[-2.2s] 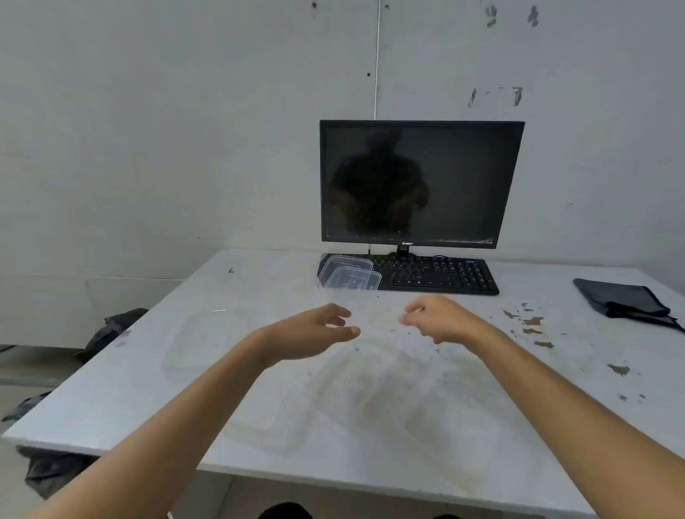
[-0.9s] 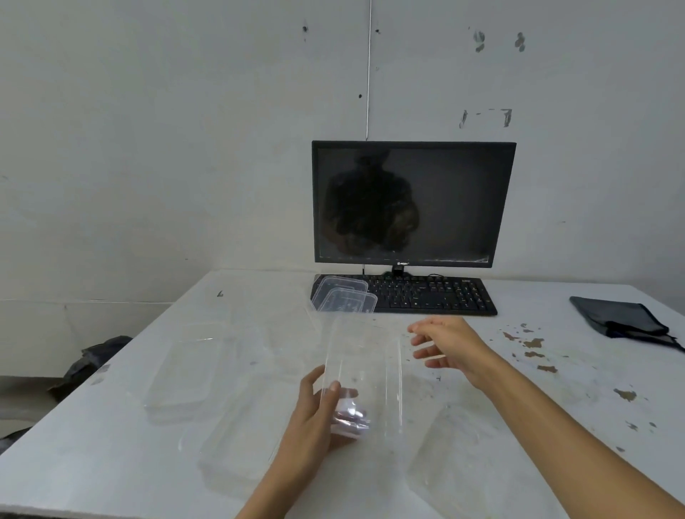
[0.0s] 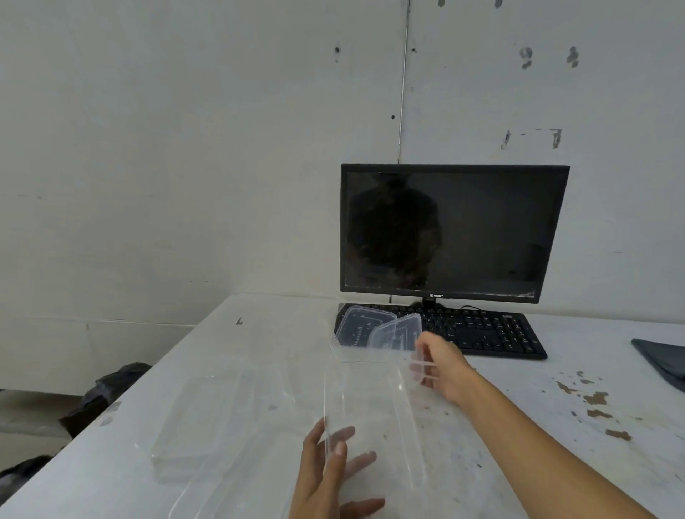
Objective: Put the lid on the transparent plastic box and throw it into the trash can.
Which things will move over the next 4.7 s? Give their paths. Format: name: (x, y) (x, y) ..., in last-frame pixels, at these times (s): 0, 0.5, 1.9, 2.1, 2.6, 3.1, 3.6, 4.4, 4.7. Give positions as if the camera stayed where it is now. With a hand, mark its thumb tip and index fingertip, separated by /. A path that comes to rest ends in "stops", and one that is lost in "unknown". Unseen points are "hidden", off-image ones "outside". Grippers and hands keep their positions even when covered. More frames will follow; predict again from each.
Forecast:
transparent plastic box: (372, 423) (378, 447) (359, 452) (361, 439) (363, 427) (332, 481) (116, 427) (21, 415) (84, 426)
transparent plastic lid: (394, 338) (389, 364) (360, 436) (360, 424) (362, 405) (332, 447) (146, 405) (31, 413) (91, 427)
black trash bag: (102, 398) (102, 398) (102, 398) (102, 398) (102, 398) (102, 398) (102, 398) (60, 510) (68, 498)
left hand: (337, 444)/(332, 418) (371, 453)/(340, 419) (358, 457)/(346, 419) (333, 447)/(336, 411) (369, 478)/(338, 388) (297, 435)/(312, 419) (92, 400)/(131, 381) (12, 458)/(21, 490) outside/(15, 458)
right hand: (414, 350)/(413, 354) (396, 386)/(405, 386) (347, 449)/(359, 379) (400, 407)/(416, 363) (418, 398)/(413, 374) (371, 432)/(348, 449) (194, 437)/(196, 416) (58, 380)/(64, 385) (106, 387)/(127, 386)

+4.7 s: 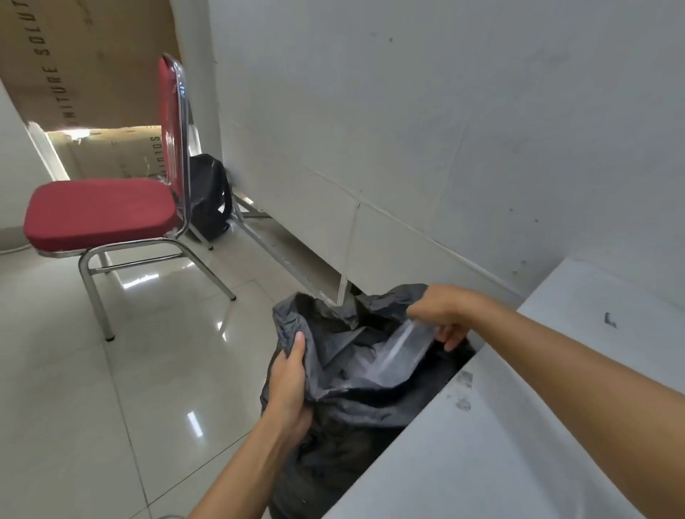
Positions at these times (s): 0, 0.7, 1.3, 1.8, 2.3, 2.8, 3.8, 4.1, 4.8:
black trash bag: (342, 401) (339, 408) outside stops
left hand: (306, 332)/(316, 331) (335, 348)/(330, 344) (449, 452)/(437, 410) outside outside unknown
right hand: (414, 313)/(429, 321) (400, 311)/(390, 312) outside unknown

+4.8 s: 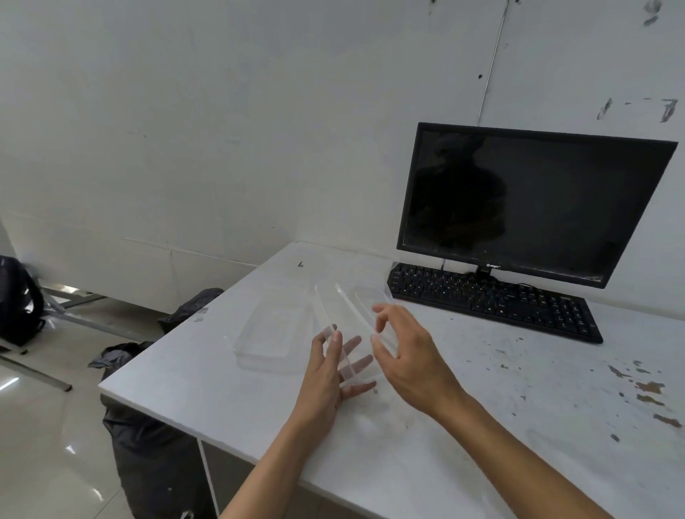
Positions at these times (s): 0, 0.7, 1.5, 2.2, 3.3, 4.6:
transparent plastic box: (348, 334) (350, 334) (342, 323) (233, 347) (175, 337) hidden
transparent plastic lid: (366, 317) (354, 325) (342, 316) (243, 343) (176, 339) hidden
black trash bag: (155, 449) (155, 449) (155, 449) (155, 449) (161, 382) (128, 356)
left hand: (340, 329)/(343, 325) (325, 327)/(348, 322) (330, 329)/(347, 342) (183, 293)/(209, 303) (119, 342)/(129, 343) (174, 311)/(180, 308)
right hand: (373, 337)/(376, 334) (338, 366)/(342, 347) (368, 308)/(364, 321) (245, 287)/(240, 307) (179, 313)/(186, 316) (286, 283)/(279, 287)

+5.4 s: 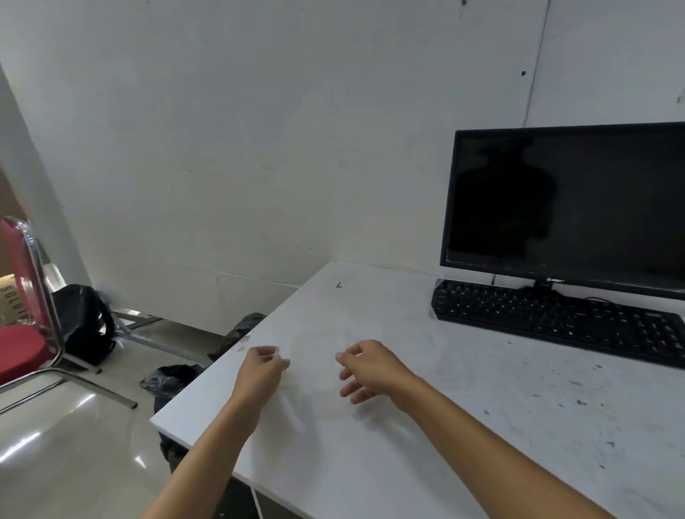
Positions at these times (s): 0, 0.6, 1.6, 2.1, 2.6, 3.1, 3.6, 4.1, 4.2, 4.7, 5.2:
transparent plastic box: (310, 364) (345, 315) (347, 319) (346, 318) (345, 319) (332, 307) (296, 309) (320, 318) (323, 318) (329, 322) (310, 311)
transparent plastic lid: hidden hidden (410, 329) (407, 330) (382, 276) (364, 245) (384, 227) (336, 319) (336, 320) (341, 326) (310, 308)
left hand: (285, 359)/(280, 353) (322, 314)/(326, 314) (321, 319)/(321, 308) (320, 319)/(319, 308) (319, 319)/(320, 310) (317, 318)/(303, 306) (272, 316)/(279, 309) (280, 316)/(296, 301) (303, 319)/(303, 304) (316, 332)/(309, 308) (296, 323)/(292, 307)
right hand: (338, 352)/(342, 358) (420, 295)/(414, 299) (415, 289)/(415, 293) (408, 303)/(401, 306) (404, 267)/(404, 265) (393, 246)/(395, 235) (428, 232)/(429, 220) (368, 279)/(364, 268) (368, 279)/(365, 270) (371, 280)/(366, 272) (343, 297)/(336, 315)

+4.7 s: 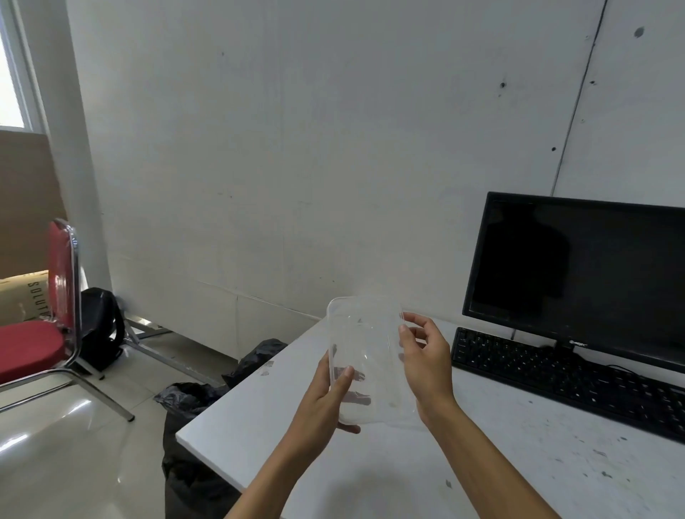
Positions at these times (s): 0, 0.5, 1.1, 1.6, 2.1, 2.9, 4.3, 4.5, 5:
transparent plastic box: (366, 358) (349, 345) (281, 355) (240, 333) (237, 394) hidden hidden hidden hidden
transparent plastic lid: (375, 363) (348, 342) (279, 352) (237, 330) (236, 393) hidden hidden hidden hidden
transparent plastic box: hidden hidden hidden hidden hidden hidden outside (546, 518) (405, 433)
black trash bag: (197, 460) (197, 460) (197, 460) (199, 435) (220, 431) (207, 495) stops
left hand: (351, 366)/(346, 342) (335, 355)/(329, 339) (248, 368)/(258, 365) (166, 374)/(155, 400) (205, 366)/(205, 367) (217, 349)/(218, 348) outside (494, 453)/(493, 465) (371, 413)/(373, 396)
right hand: (405, 322)/(401, 314) (380, 336)/(368, 352) (315, 356)/(312, 370) (259, 314)/(265, 314) (232, 376)/(233, 383) (275, 335)/(266, 335) outside/(635, 497) (595, 466)/(609, 435) (475, 404)/(483, 427)

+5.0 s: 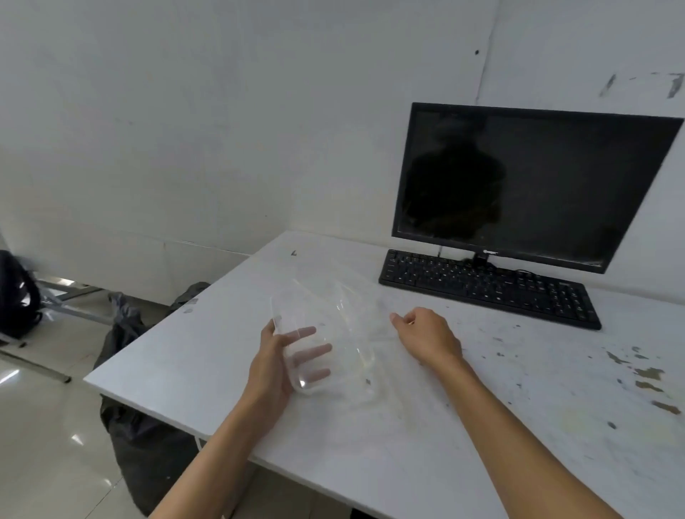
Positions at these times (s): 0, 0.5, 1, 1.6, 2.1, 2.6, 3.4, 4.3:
transparent plastic box: (326, 345) (317, 344) (317, 347) (302, 332) (304, 327) (313, 323) (259, 288) (170, 337)
transparent plastic lid: (359, 310) (358, 303) (376, 247) (272, 311) (281, 314) (294, 316) (224, 277) (141, 317)
black trash bag: (148, 433) (148, 433) (148, 433) (148, 433) (148, 433) (148, 433) (148, 433) (149, 369)
left hand: (291, 330)/(295, 315) (286, 334)/(273, 309) (289, 331)/(269, 312) (263, 324)/(295, 328) (289, 325)/(296, 312) (293, 342)/(286, 304) (182, 293)/(188, 292) (130, 314)/(141, 319)
right hand: (394, 312)/(402, 332) (405, 303)/(403, 312) (409, 254)/(402, 245) (335, 334)/(308, 320) (349, 349)/(316, 333) (341, 313)/(342, 289) (288, 283)/(279, 275) (178, 309)/(182, 313)

